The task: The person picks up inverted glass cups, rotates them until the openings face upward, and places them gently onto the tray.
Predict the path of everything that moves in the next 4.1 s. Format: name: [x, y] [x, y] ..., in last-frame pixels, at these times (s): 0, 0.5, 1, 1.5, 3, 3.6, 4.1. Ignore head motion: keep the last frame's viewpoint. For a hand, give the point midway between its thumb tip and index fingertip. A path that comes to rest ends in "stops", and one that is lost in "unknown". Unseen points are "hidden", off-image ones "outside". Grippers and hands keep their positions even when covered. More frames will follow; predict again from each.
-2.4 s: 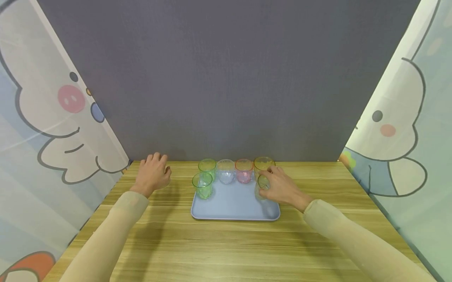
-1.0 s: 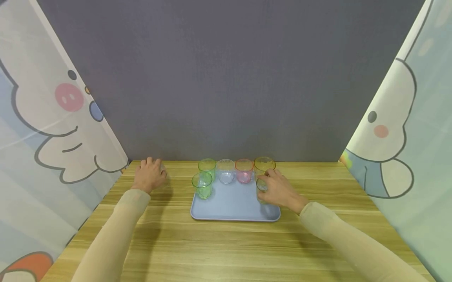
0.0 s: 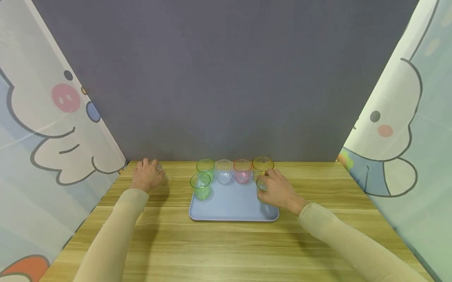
clear faceted glass cup: [157, 175] [157, 175] [156, 175] [157, 175] [162, 174] [166, 173] [171, 171]
left hand: [154, 168] [155, 167] [155, 168] [154, 171] [163, 170] [165, 168] [166, 165]
right hand: [260, 187] [260, 187] [260, 187] [260, 186] [260, 184] [258, 180] [257, 176]

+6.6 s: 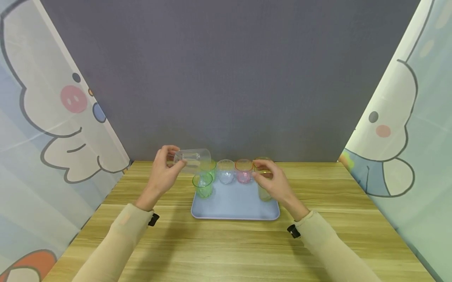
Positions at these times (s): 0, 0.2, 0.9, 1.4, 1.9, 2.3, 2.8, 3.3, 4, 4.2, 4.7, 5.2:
clear faceted glass cup: [192, 161] [196, 162] [202, 164] [206, 167] [211, 172] [215, 175] [217, 177] [221, 179] [225, 181] [227, 182] stops
left hand: [179, 156] [180, 157] [184, 160] [190, 163] [195, 167] [199, 169] [203, 172] [207, 173] [211, 175] [212, 176] stops
right hand: [253, 170] [253, 169] [251, 170] [248, 171] [248, 172] [247, 174] [245, 175] [243, 176] [241, 178] stops

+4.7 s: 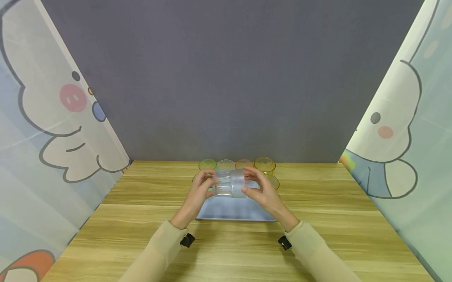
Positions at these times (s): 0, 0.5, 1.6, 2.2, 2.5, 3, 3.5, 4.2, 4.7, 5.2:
clear faceted glass cup: [230, 183] [230, 184] [233, 182] [236, 179] [236, 179] [238, 178] [239, 177] [240, 179] stops
left hand: [215, 178] [215, 178] [213, 177] [215, 192] [215, 200] [216, 207] [214, 218] [212, 222] stops

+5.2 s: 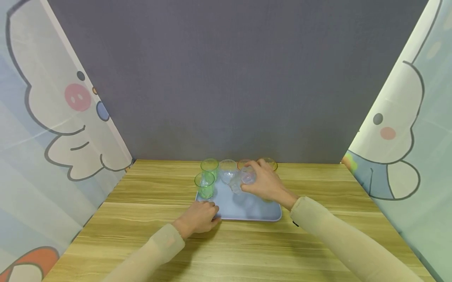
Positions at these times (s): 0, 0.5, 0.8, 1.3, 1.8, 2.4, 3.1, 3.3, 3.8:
clear faceted glass cup: [244, 180] [244, 181] [244, 183] [242, 185] [240, 185] stops
right hand: [243, 178] [243, 180] [241, 181] [238, 180] [235, 180] [233, 181] [231, 180] stops

